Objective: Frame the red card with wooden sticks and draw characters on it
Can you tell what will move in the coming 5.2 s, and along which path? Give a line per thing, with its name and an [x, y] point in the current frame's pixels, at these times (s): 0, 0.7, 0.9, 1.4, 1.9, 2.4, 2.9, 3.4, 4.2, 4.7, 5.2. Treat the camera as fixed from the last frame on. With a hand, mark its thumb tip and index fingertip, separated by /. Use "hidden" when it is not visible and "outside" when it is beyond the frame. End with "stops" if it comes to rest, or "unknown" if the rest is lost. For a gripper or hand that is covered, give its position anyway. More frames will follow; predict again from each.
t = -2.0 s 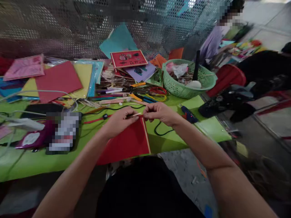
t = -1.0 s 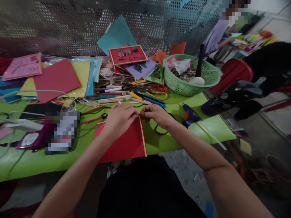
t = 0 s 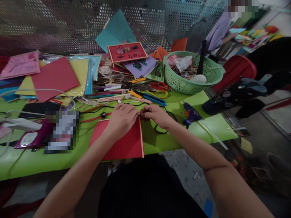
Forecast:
thin wooden stick: [121, 117] [124, 117] [124, 118] [125, 119] [126, 119] [127, 118] [126, 119] [122, 120] stops
blue hot glue gun: [191, 113] [191, 113] [191, 113] [191, 113] [191, 113] [191, 113] [191, 113] [191, 113] [190, 111] [196, 111] [184, 110]
left hand: [138, 114]/[136, 116] [124, 116]/[125, 117] [124, 117]/[126, 119] [125, 118]/[128, 118] [127, 118]/[129, 118] [129, 118]/[128, 118] [128, 118]/[128, 119] [126, 118]/[127, 119] [129, 117]/[127, 118] [131, 118]/[131, 117] [129, 116]/[130, 117]
right hand: [141, 117]/[141, 116] [142, 112]/[141, 114] [140, 115]/[138, 114] [139, 117]/[139, 118] [140, 118]/[138, 117] [142, 126]/[140, 123] [142, 126]/[140, 123] [176, 114]/[175, 109] [186, 113]/[193, 121] [196, 118]/[204, 117] [183, 122]/[178, 120]

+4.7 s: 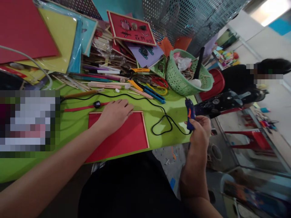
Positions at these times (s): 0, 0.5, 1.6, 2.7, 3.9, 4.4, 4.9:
thin wooden stick: [119, 112] [118, 112] [123, 107] stops
blue hot glue gun: [190, 112] [186, 110] [172, 107] [153, 112] [152, 112] [153, 112] [156, 111]
left hand: [130, 112]/[129, 111] [128, 110]/[128, 110] [124, 107]/[123, 108] [126, 106]/[125, 106] stops
right hand: [191, 118]/[197, 118] [186, 122]/[180, 119] [170, 116]/[168, 113] [149, 120]/[148, 118] [148, 119]/[148, 115] [150, 119]/[149, 116] [152, 118]/[151, 114]

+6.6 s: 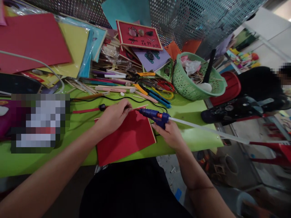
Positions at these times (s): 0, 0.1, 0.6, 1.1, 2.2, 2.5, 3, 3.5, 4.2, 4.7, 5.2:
blue hot glue gun: [157, 117] [156, 117] [159, 116] [166, 115] [190, 113] [183, 115] stops
left hand: [130, 109]/[129, 111] [130, 109]/[129, 110] [130, 109]/[129, 110] [130, 109]/[129, 110] [128, 110]/[128, 112] [128, 110]/[128, 112] [127, 110]/[127, 112] [127, 110]/[127, 112] [127, 110]/[126, 113] [121, 109]/[122, 111] [121, 109]/[121, 113]
right hand: [152, 124]/[152, 124] [151, 125]/[151, 124] [154, 124]/[153, 123] [160, 122]/[160, 121] [187, 114]/[184, 122] [193, 114]/[194, 123] [151, 115]/[144, 110] [144, 118]/[140, 109] [144, 118]/[139, 109] [142, 120]/[137, 109] [138, 122]/[134, 112]

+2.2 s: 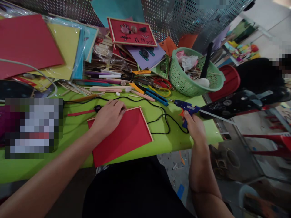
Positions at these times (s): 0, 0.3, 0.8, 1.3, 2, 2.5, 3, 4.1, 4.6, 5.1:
blue hot glue gun: [187, 110] [181, 111] stops
left hand: [124, 110]/[124, 112] [124, 111]/[124, 113] [123, 110]/[123, 112] [123, 110]/[123, 113] [123, 111]/[122, 113] [116, 109]/[117, 111] [116, 109]/[117, 113] [109, 101]/[108, 104] [118, 109]/[118, 111] [120, 110]/[122, 111]
right hand: [184, 111]/[182, 119] [191, 111]/[192, 119] [147, 114]/[140, 109] [141, 117]/[137, 109] [140, 118]/[136, 109] [138, 119]/[133, 109] [135, 122]/[131, 112] [150, 120]/[143, 118] [153, 116]/[150, 116] [144, 120]/[138, 107]

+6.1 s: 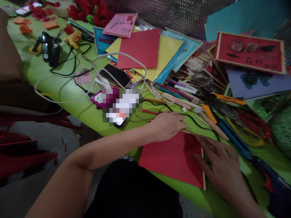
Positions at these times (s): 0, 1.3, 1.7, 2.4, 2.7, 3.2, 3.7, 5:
red card with wooden edge: [174, 156] [174, 156] [174, 149] stops
left hand: [180, 128]/[179, 130] [181, 121]/[177, 122] [180, 125]/[177, 126] [177, 124]/[173, 125] [175, 124]/[172, 124] [176, 124]/[172, 125] [174, 123]/[171, 126] [177, 121]/[174, 123]
right hand: [197, 152]/[196, 134] [192, 151]/[194, 133] [214, 148]/[214, 133] [218, 156]/[210, 146] [229, 174]/[238, 189] [208, 140]/[198, 130] [196, 140]/[192, 128] [214, 139]/[208, 128]

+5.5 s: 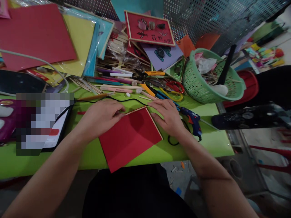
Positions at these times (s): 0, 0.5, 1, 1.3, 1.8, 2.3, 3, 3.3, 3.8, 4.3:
red card with wooden edge: [130, 137] [130, 137] [132, 137] [131, 137] [131, 140] [139, 137] stops
thin wooden stick: [125, 114] [128, 115] [127, 115] [127, 115] [129, 116] [137, 114] stops
left hand: [123, 113]/[124, 115] [123, 114]/[124, 114] [123, 116]/[122, 116] [123, 115]/[126, 115] [126, 115]/[129, 116] [132, 104]/[132, 106] [108, 68]/[112, 66] [110, 60]/[113, 53] [119, 47]/[119, 48] [108, 56]/[114, 57]
right hand: [151, 113]/[147, 106] [157, 114]/[159, 118] [154, 120]/[159, 123] [153, 121]/[159, 125] [155, 120]/[159, 124] [160, 117]/[163, 121] [157, 120]/[161, 124] stops

